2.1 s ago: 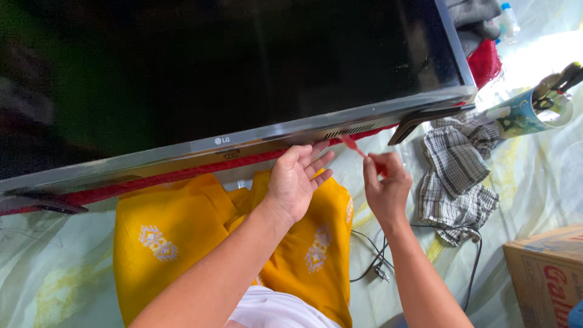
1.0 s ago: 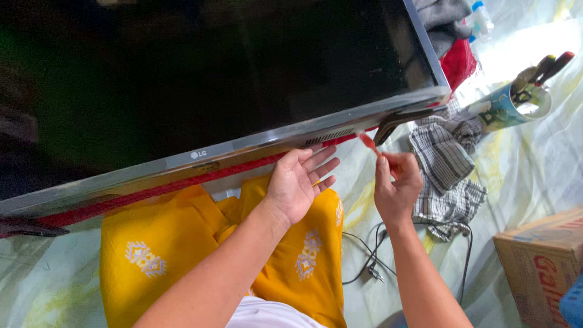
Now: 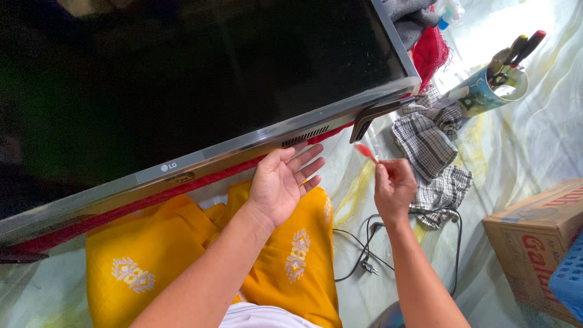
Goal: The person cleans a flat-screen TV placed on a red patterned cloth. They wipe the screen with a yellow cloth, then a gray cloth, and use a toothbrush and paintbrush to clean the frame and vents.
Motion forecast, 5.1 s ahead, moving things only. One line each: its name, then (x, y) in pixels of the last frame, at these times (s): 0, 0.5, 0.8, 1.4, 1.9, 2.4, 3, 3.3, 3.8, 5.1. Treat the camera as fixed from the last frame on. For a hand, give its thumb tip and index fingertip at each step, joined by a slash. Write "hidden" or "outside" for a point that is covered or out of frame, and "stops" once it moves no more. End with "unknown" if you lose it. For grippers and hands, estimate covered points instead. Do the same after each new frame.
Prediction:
red toothbrush: (377, 163) (377, 157) (324, 154) (225, 164) (235, 165) (224, 161) (173, 179) (125, 185) (78, 194) (507, 51)
left hand: (290, 150)/(309, 143) (275, 159)/(294, 151) (241, 178)/(256, 168) (180, 174)/(187, 175) (195, 170)/(190, 164) (164, 167)/(170, 165) (112, 195)/(122, 182) (62, 205)/(96, 178) (58, 211)/(96, 183) (350, 256)/(391, 287)
right hand: (380, 163)/(381, 164) (381, 161)/(381, 161) (330, 156)/(331, 160) (236, 166)/(237, 158) (248, 165)/(249, 160) (239, 160)/(240, 156) (192, 175)/(192, 170) (145, 184)/(143, 179) (101, 192)/(96, 187) (458, 82)/(480, 76)

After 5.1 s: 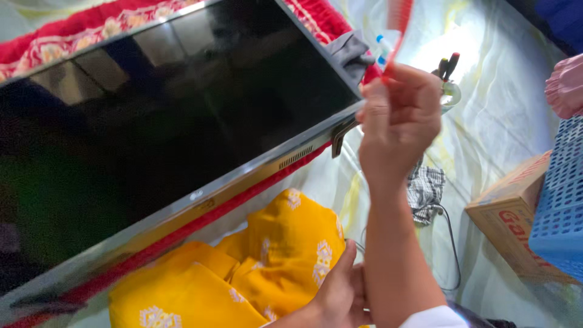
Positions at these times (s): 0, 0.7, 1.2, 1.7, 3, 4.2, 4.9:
red toothbrush: (390, 62) (338, 30) (311, 32) stops
wooden paintbrush with black-tipped handle: hidden (439, 83) (439, 83) hidden (368, 174) (430, 113) (376, 104)
left hand: (352, 244)/(395, 264) (318, 188)/(329, 190) (323, 221)/(326, 226) (325, 219)/(328, 221) (352, 144)/(350, 138) (344, 95)/(353, 73) (331, 93)/(332, 88)
right hand: (376, 86)/(387, 79) (336, 33)/(335, 30) (435, 55)/(435, 56) (417, 86)/(423, 89) (376, 177)/(386, 154) (437, 103)/(430, 106) (356, 105)/(363, 96)

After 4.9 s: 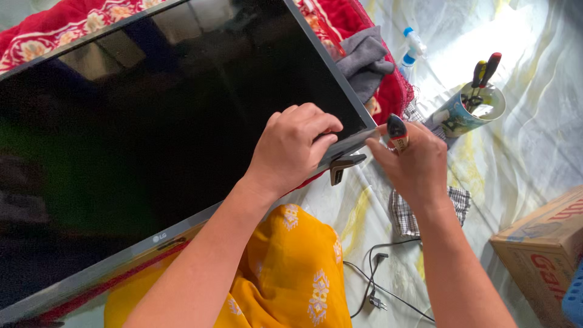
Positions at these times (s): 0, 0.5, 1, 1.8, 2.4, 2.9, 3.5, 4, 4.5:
wooden paintbrush with black-tipped handle: (399, 141) (364, 125) (299, 126) (242, 222) (172, 311) outside (119, 273) outside outside
clear plastic film strip: (160, 238) (128, 266) (97, 283) (108, 288) (112, 311) outside outside outside outside
left hand: (334, 139)/(336, 133) (323, 168)/(316, 134) (259, 183)/(256, 177) outside outside/(93, 313) (89, 313)/(113, 304) outside outside outside
right hand: (372, 144)/(382, 133) (338, 148)/(356, 139) (245, 165)/(274, 165) (177, 237)/(167, 226) (104, 316)/(77, 318) outside (39, 320)/(3, 314) outside outside

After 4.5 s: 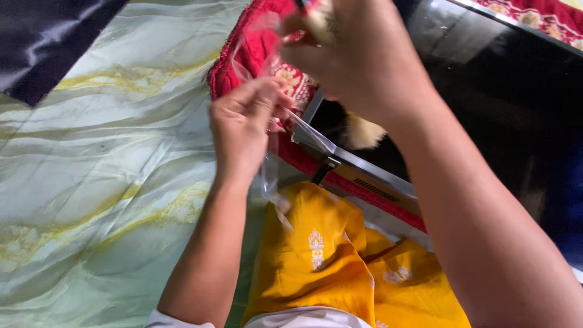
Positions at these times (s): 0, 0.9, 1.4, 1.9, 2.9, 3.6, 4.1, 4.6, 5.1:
wooden paintbrush with black-tipped handle: (332, 46) (467, 183) (536, 259) (409, 152) outside outside outside outside outside
clear plastic film strip: (271, 114) (264, 138) (242, 150) (300, 208) (366, 258) outside outside (500, 314) (490, 299)
left hand: (274, 84)/(283, 84) (305, 142)/(297, 139) (282, 155)/(280, 151) (302, 186)/(296, 169) (383, 273)/(384, 266) outside outside/(506, 326) outside outside/(492, 327)
right hand: (289, 51)/(297, 41) (430, 161)/(430, 171) (562, 251)/(547, 241) (407, 151)/(417, 141) outside outside outside outside outside

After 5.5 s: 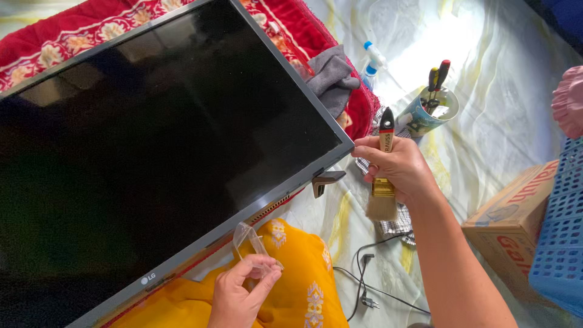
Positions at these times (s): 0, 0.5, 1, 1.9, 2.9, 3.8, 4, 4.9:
wooden paintbrush with black-tipped handle: (385, 164) (363, 222) (200, 309) outside outside outside outside outside
clear plastic film strip: (253, 251) (224, 257) outside hidden hidden hidden hidden hidden
left hand: (275, 272)/(272, 264) (251, 274)/(253, 258) outside outside outside outside outside outside
right hand: (358, 150)/(356, 149) (334, 221)/(327, 212) outside/(173, 308) outside outside outside outside outside

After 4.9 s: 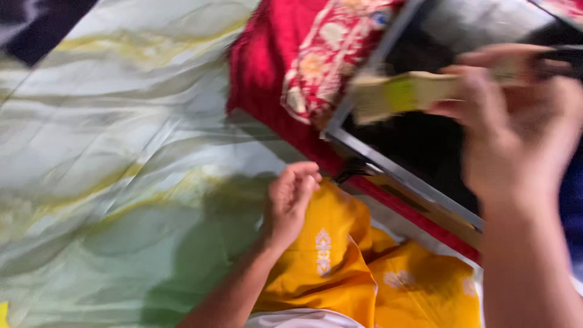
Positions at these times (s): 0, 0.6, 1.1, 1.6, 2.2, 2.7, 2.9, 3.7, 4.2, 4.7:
wooden paintbrush with black-tipped handle: (451, 88) (519, 214) outside outside outside outside outside outside outside outside
left hand: (312, 179)/(316, 170) (389, 247)/(390, 239) (445, 288)/(442, 278) outside outside outside outside outside outside outside
right hand: (470, 81)/(474, 72) (517, 212)/(517, 213) outside outside outside outside outside outside outside outside

